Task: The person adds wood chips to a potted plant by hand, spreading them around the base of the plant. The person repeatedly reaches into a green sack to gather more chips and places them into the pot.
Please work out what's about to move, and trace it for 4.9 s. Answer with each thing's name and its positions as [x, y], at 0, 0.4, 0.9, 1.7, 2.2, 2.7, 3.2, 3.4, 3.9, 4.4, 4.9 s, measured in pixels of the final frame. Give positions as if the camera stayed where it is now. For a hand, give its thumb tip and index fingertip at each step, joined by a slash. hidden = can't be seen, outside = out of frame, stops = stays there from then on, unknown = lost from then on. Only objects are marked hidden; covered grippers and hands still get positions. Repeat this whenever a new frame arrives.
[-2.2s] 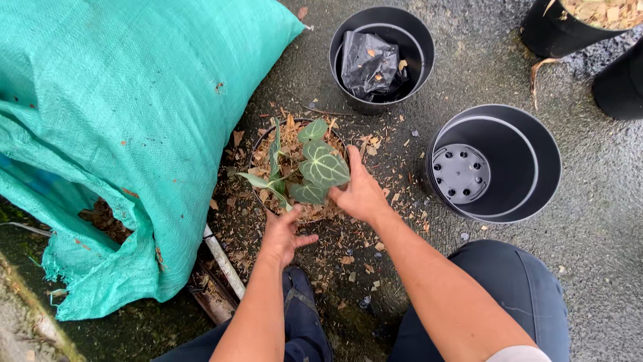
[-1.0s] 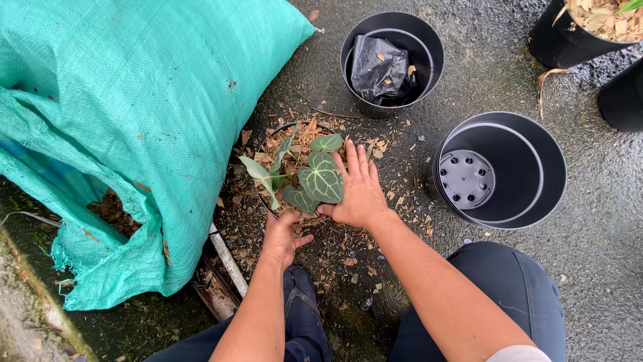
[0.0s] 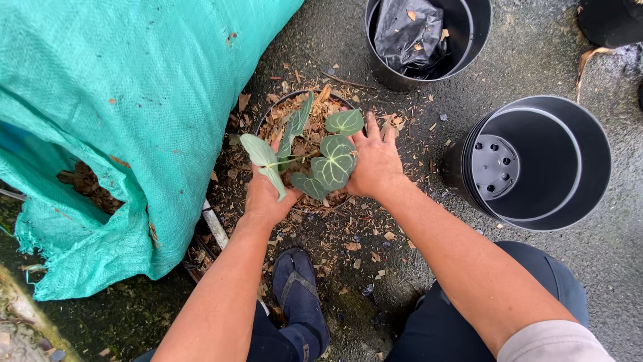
black pot with veined-leaf plant and wood chips: [306, 149] [309, 145] [311, 138] [312, 141] [313, 142] [317, 141] [326, 135] [327, 135] [337, 142] [336, 143] [345, 145]
left hand: [302, 195]/[274, 141] [304, 189]/[266, 142] [300, 187]/[275, 145] [317, 203]/[295, 192] [287, 186]/[286, 175] [287, 178]/[266, 155] [304, 182]/[280, 168] [311, 179]/[284, 163] [302, 176]/[294, 152] [292, 141]/[288, 112] [299, 142]/[305, 122]
right hand: [343, 187]/[341, 127] [335, 205]/[349, 133] [325, 201]/[347, 133] [358, 188]/[355, 157] [341, 200]/[333, 191] [346, 200]/[338, 185] [319, 210]/[313, 197] [324, 209]/[320, 195] [333, 255]/[337, 248] [384, 125]/[369, 99] [375, 117]/[363, 101]

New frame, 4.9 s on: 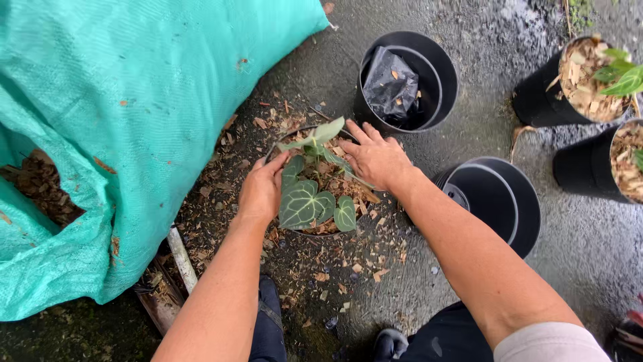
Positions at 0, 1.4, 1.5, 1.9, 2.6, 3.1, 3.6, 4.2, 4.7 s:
black pot with veined-leaf plant and wood chips: [321, 180] [307, 180] stops
left hand: [279, 171]/[287, 154] [302, 224]/[271, 183] [303, 222]/[274, 183] [280, 211]/[276, 174] [280, 207]/[276, 172] [299, 225]/[282, 200] [311, 242]/[305, 212] [300, 238]/[287, 211] [273, 226]/[277, 207]
right hand: [351, 159]/[342, 143] [346, 214]/[345, 151] [344, 205]/[343, 146] [347, 201]/[348, 154] [350, 178]/[340, 155] [345, 214]/[348, 184] [333, 246]/[338, 207] [347, 230]/[338, 221] [355, 191]/[352, 168]

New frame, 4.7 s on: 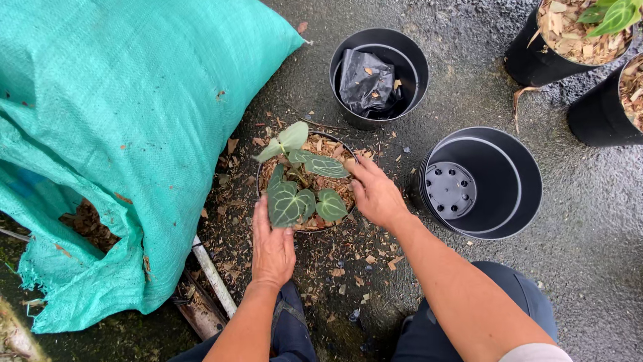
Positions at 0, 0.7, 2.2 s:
black pot with veined-leaf plant and wood chips: [307, 182] [307, 187] [324, 191]
left hand: [284, 228]/[285, 211] [267, 202]/[264, 194] [295, 207]/[280, 199]
right hand: [354, 183]/[347, 162] [347, 178]/[350, 152] [346, 214]/[357, 184]

